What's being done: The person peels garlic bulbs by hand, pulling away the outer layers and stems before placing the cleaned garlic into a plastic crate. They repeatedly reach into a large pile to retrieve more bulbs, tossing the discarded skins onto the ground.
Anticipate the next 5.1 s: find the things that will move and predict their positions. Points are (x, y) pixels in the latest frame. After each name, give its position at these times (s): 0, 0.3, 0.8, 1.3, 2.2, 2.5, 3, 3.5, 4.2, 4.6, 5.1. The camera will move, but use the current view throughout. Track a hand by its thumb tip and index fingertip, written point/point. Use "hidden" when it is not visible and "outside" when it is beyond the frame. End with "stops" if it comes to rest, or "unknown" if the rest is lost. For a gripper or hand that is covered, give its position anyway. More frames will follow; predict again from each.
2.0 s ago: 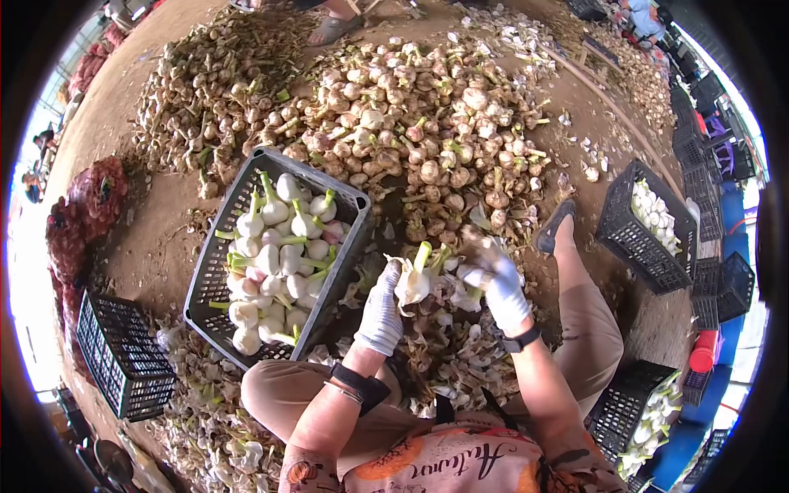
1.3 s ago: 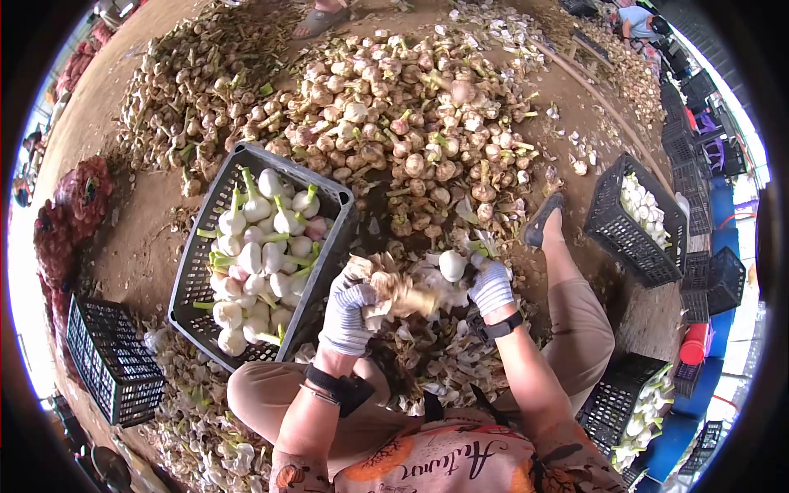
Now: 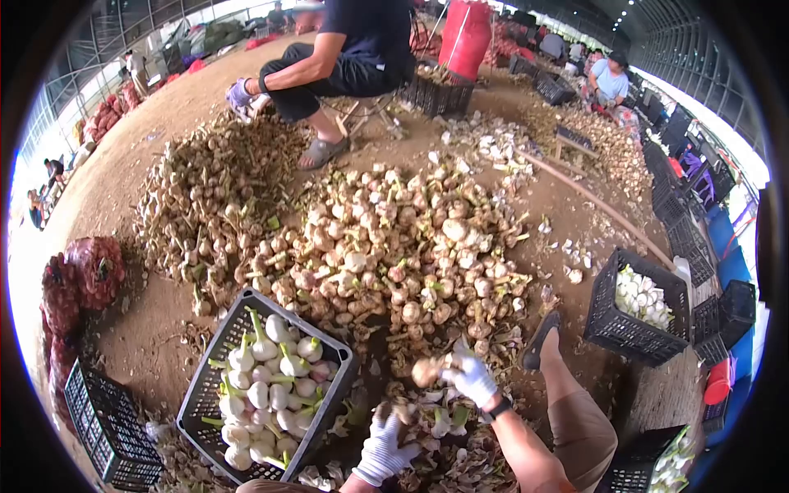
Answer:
garlic bulb: (427, 371) (410, 426) (410, 440) (411, 432) (410, 433) (421, 443) (454, 404) (372, 432) hidden hidden hidden
garlic bulb: hidden hidden hidden hidden hidden hidden hidden hidden (421, 357) (417, 423) (415, 437)
left hand: (418, 447)/(408, 411) (414, 440)/(399, 411) (422, 454)/(407, 432) (416, 457)/(406, 416) (396, 431)/(404, 418) (385, 433)/(378, 418) (427, 486)/(428, 481) (433, 489)/(431, 476) (413, 437)/(408, 417) (417, 443)/(400, 409) (422, 455)/(418, 432)
right hand: (441, 373)/(438, 369) (442, 408)/(434, 406) (430, 428)/(428, 425) (430, 434)/(423, 424) (435, 431)/(429, 418) (438, 423)/(434, 422) (470, 402)/(466, 398) (415, 424)/(404, 414) (442, 354)/(438, 348) (438, 415)/(429, 412) (426, 424)/(421, 415)

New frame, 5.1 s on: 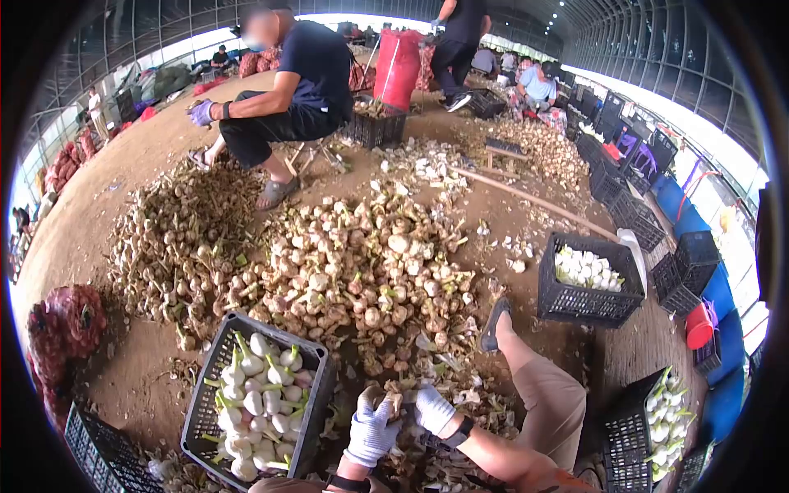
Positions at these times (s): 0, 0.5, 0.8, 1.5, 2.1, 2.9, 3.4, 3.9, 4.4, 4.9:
garlic bulb: (392, 405) (383, 404) (377, 400) (376, 403) (377, 420) (399, 400) (407, 402) (420, 373) hidden hidden
left hand: (402, 421)/(392, 398) (368, 403)/(364, 390) (387, 406)/(368, 385) (367, 401)/(371, 388) (348, 412)/(367, 399) (367, 406)/(351, 378) (396, 414)/(383, 394) (417, 457)/(415, 454) (405, 444)/(399, 440) (402, 428)/(397, 419)
right hand: (398, 394)/(393, 387) (398, 402)/(387, 390) (398, 395)/(389, 393) (400, 399)/(393, 388) (401, 386)/(393, 372) (411, 389)/(406, 384) (416, 396)/(412, 380) (434, 361)/(434, 356) (419, 353)/(417, 344) (404, 405)/(403, 400)

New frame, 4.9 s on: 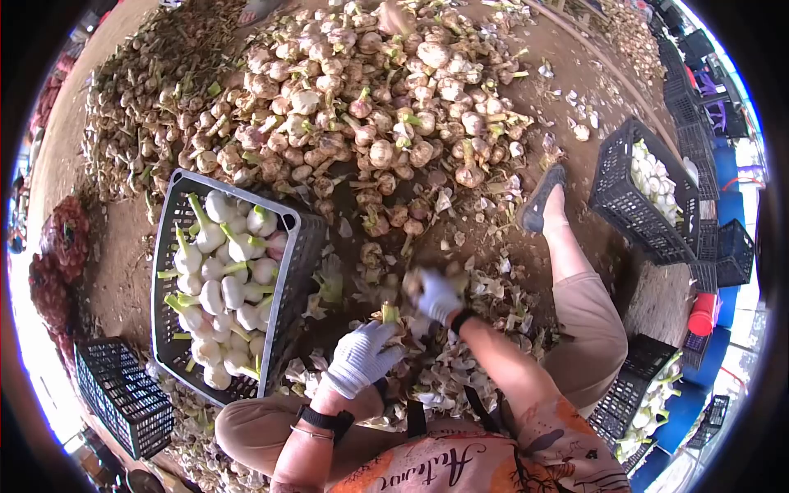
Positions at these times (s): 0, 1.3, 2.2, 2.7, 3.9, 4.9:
garlic bulb: (414, 285) (405, 353) (383, 357) (372, 351) (411, 329) (679, 223)
left hand: (401, 350)/(397, 332) (421, 374)/(417, 335) (379, 365)/(384, 335) (390, 353)/(393, 351) (410, 362)/(381, 302) (426, 353)/(427, 342)
right hand: (410, 283)/(409, 276) (428, 344)/(427, 328) (423, 344)/(412, 329) (467, 318)/(459, 307) (445, 306)/(432, 299) (668, 219)/(664, 210)

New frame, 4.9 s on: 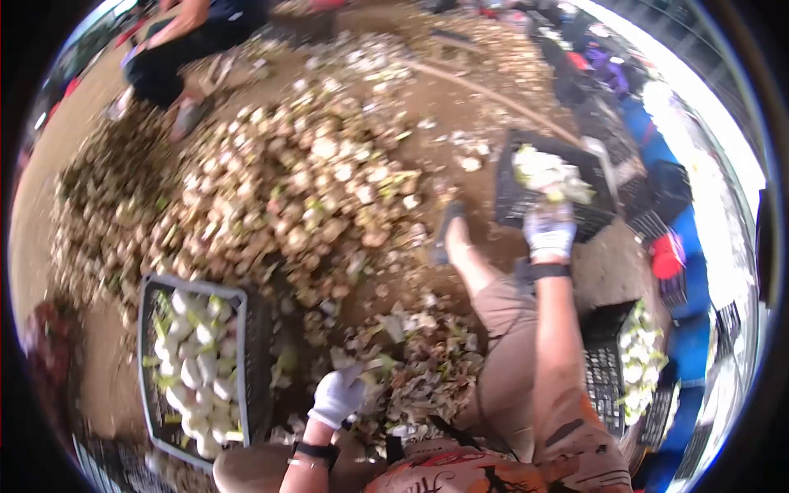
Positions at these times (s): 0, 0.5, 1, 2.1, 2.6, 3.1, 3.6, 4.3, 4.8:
garlic bulb: hidden (296, 234) (341, 303) (312, 359) (312, 364) (303, 355) (349, 346) (346, 326) hidden
left hand: (364, 378)/(364, 370) (358, 365)/(350, 360) (335, 359)/(321, 332) (296, 366)/(304, 338) (309, 369)/(305, 340) (282, 350)/(304, 340) (293, 368)/(280, 341) (373, 401)/(373, 398) (363, 400)/(359, 395)
right hand: (542, 197)/(536, 192) (303, 237)/(292, 216) (348, 290)/(340, 279) (335, 357)/(318, 329) (337, 363)/(324, 343) (354, 330)/(350, 319) (359, 326)/(356, 327) (360, 315)/(348, 318) (322, 290)/(322, 279)

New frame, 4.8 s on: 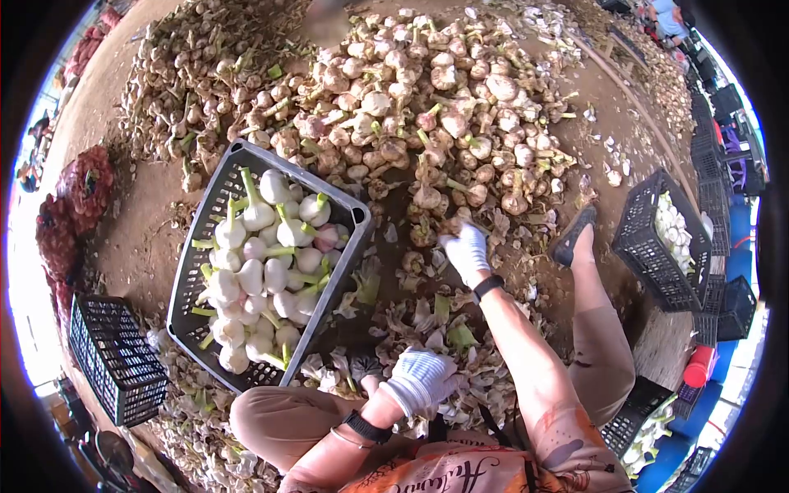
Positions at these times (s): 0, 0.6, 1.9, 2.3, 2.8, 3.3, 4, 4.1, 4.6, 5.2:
garlic bulb: (451, 229) (445, 308) (457, 338) (447, 356) (437, 332) (448, 328) (451, 341) stops
left hand: (451, 382)/(445, 374) (452, 336)/(434, 292) (465, 364)/(449, 324) (424, 340)/(450, 326) (455, 355)/(435, 302) (437, 349)/(446, 296) (460, 357)/(449, 321) (458, 356)/(451, 325) (468, 360)/(440, 311) (458, 364)/(444, 315)
right hand: (441, 236)/(446, 223) (482, 290)/(475, 288) (482, 328)/(475, 313) (489, 353)/(483, 336) (466, 318)/(461, 307) (530, 294)/(529, 289) (477, 321)/(473, 315) (478, 327)/(472, 319) (473, 322)/(467, 312) (479, 334)/(471, 324)

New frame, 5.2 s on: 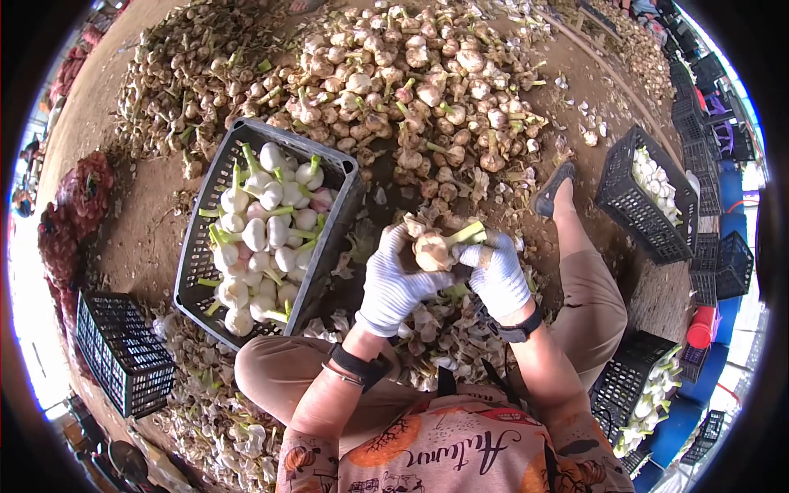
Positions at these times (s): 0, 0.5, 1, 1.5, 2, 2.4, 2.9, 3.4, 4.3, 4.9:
garlic bulb: (433, 251) (421, 249) (415, 270) (417, 250) (423, 255) (460, 247) (456, 248) (427, 244) hidden hidden
garlic bulb: hidden hidden hidden hidden hidden hidden hidden hidden (424, 207) (434, 248)
left hand: (442, 274)/(425, 229) (406, 244)/(416, 223) (388, 238)/(420, 241) (400, 232)/(423, 236) (405, 251)/(391, 227) (434, 256)/(430, 243) (430, 275)/(421, 271) (448, 301)/(447, 291) (421, 252)/(407, 229) (432, 268)/(434, 241)
right hand: (460, 248)/(451, 241) (448, 256)/(437, 227) (450, 269)/(436, 250) (477, 227)/(474, 199) (473, 237)/(464, 235) (473, 251)/(478, 241) (476, 249)/(482, 237) (462, 235)/(452, 231) (438, 203)/(436, 198) (445, 233)/(445, 239)

